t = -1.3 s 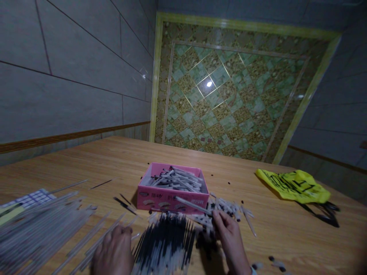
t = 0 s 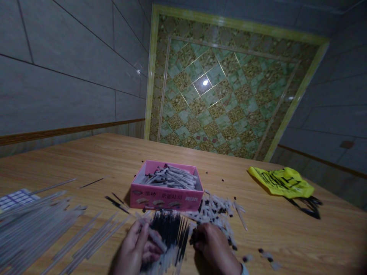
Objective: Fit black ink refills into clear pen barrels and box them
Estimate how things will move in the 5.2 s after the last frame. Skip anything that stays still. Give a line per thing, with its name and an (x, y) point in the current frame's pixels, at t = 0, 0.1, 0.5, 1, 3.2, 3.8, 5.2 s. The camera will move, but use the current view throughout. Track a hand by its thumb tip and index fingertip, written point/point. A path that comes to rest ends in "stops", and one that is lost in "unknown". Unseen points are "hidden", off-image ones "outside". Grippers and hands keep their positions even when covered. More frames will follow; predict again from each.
clear pen barrel: (151, 233) (149, 231) (150, 231) (150, 231) (152, 231) (142, 224) (153, 228)
left hand: (152, 223)/(150, 222) (153, 224)/(148, 222) (154, 226)/(149, 222) (155, 226)/(150, 223) (154, 229)/(152, 228) (143, 226)/(144, 221) (154, 226)/(152, 225)
right hand: (203, 245)/(198, 241) (200, 245)/(195, 243) (196, 243)/(190, 241) (190, 258)/(182, 261) (190, 245)/(189, 243) (207, 210)/(205, 202) (180, 241)/(177, 239)

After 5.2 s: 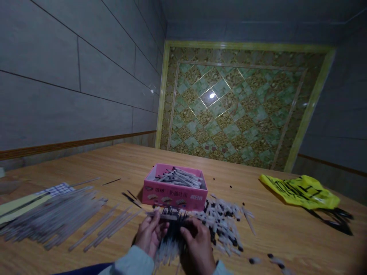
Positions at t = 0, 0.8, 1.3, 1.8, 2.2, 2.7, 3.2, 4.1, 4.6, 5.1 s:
clear pen barrel: (162, 216) (164, 218) (163, 218) (164, 219) stops
left hand: (162, 215)/(161, 213) (169, 218)/(163, 216) stops
right hand: (184, 229)/(182, 227) (185, 226)/(183, 224) (188, 225)/(184, 224) (185, 228)/(185, 226) (184, 230)/(184, 229) (186, 225)/(184, 233) (185, 229)/(184, 229) (187, 226)/(185, 240) (187, 227)/(186, 239) (186, 228)/(184, 236)

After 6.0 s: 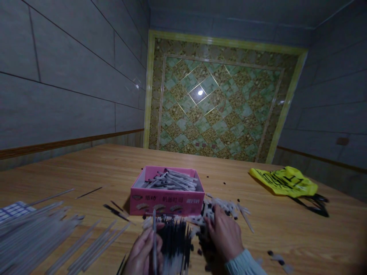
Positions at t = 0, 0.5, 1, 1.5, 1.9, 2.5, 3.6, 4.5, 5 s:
clear pen barrel: (154, 238) (162, 231) (165, 236) (169, 242) (172, 243) (172, 243) hidden hidden hidden
clear pen cap with black tip: hidden (196, 224) (191, 221) (193, 220) (191, 228) (187, 236) hidden hidden hidden
clear pen barrel: hidden hidden hidden hidden hidden hidden hidden (140, 220) (154, 238)
left hand: (159, 232)/(159, 227) (159, 232)/(164, 232) (162, 235)/(164, 234) (168, 240)/(169, 241) (170, 243)/(170, 245) (170, 245)/(167, 251) (117, 231)/(122, 225) (150, 220)/(149, 214) (155, 227)/(153, 226)
right hand: (211, 217)/(212, 211) (198, 223)/(196, 216) (193, 219)/(190, 224) (194, 219)/(190, 224) (189, 226)/(188, 229) (187, 233)/(181, 237) unknown

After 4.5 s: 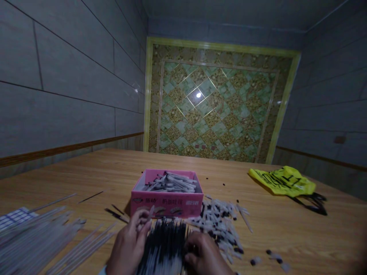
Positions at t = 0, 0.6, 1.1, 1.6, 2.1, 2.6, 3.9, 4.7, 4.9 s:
clear pen barrel: (140, 222) (154, 239) (148, 234) (152, 237) (154, 233) (146, 229) (149, 231) (153, 239) (154, 240)
left hand: (150, 221)/(149, 216) (156, 229)/(154, 227) (146, 232)/(147, 228) (153, 233)/(153, 231) (157, 236)/(157, 231) (148, 234)/(146, 227) (152, 235)/(151, 229) (165, 238)/(161, 237) (166, 237)/(162, 238)
right hand: (194, 258)/(185, 252) (176, 262)/(178, 264) (191, 250)/(189, 247) (185, 253)/(183, 250) (186, 253)/(181, 250) (200, 220)/(195, 218) (199, 245)/(193, 245) (179, 245)/(180, 241) (178, 244)/(180, 240)

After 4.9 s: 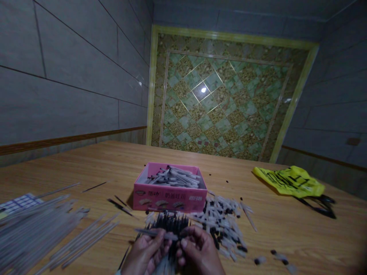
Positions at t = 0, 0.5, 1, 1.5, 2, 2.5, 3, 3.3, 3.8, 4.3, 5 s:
clear pen barrel: (157, 234) (157, 235) (159, 238) (159, 238) (160, 238) (160, 238) (160, 238) (159, 233) (161, 229) (165, 231) (173, 235)
left hand: (169, 232)/(165, 233) (169, 233)/(164, 234) (173, 236)/(168, 239) (172, 235)/(167, 238) (171, 236)/(166, 238) (172, 235)/(167, 238) (171, 237)/(167, 240) (166, 231)/(166, 230) (161, 227)/(168, 227) (167, 233)/(171, 230) (164, 237)/(170, 233)
right hand: (182, 240)/(183, 236) (181, 241)/(181, 241) (185, 237)/(184, 254) (184, 242)/(186, 259) (184, 244)/(185, 262) (182, 247)/(185, 259) (182, 247)/(184, 264) (192, 229)/(193, 243) (214, 234)/(212, 235) (209, 224)/(206, 223) (197, 226)/(192, 222)

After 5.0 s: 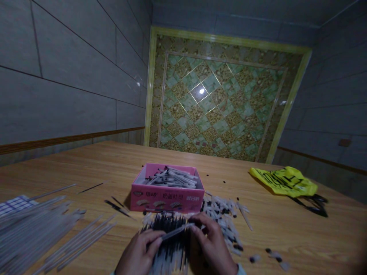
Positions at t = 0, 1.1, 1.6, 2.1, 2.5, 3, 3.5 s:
clear pen barrel: (170, 235) (172, 243) (172, 222) (174, 215) (186, 169) hidden hidden
clear pen cap with black tip: (189, 226) (186, 240) (189, 227) (190, 221) (198, 170) hidden hidden
left hand: (162, 237)/(167, 233) (165, 245)/(169, 254) (139, 218)/(141, 217) (106, 232)/(114, 230) (117, 234)/(123, 233) (119, 235)/(126, 233) (133, 210)/(135, 202)
right hand: (194, 225)/(189, 222) (187, 238)/(182, 241) (191, 225)/(186, 227) (194, 219)/(191, 218) (200, 169)/(196, 170) (179, 175)/(177, 178) (190, 198)/(187, 194)

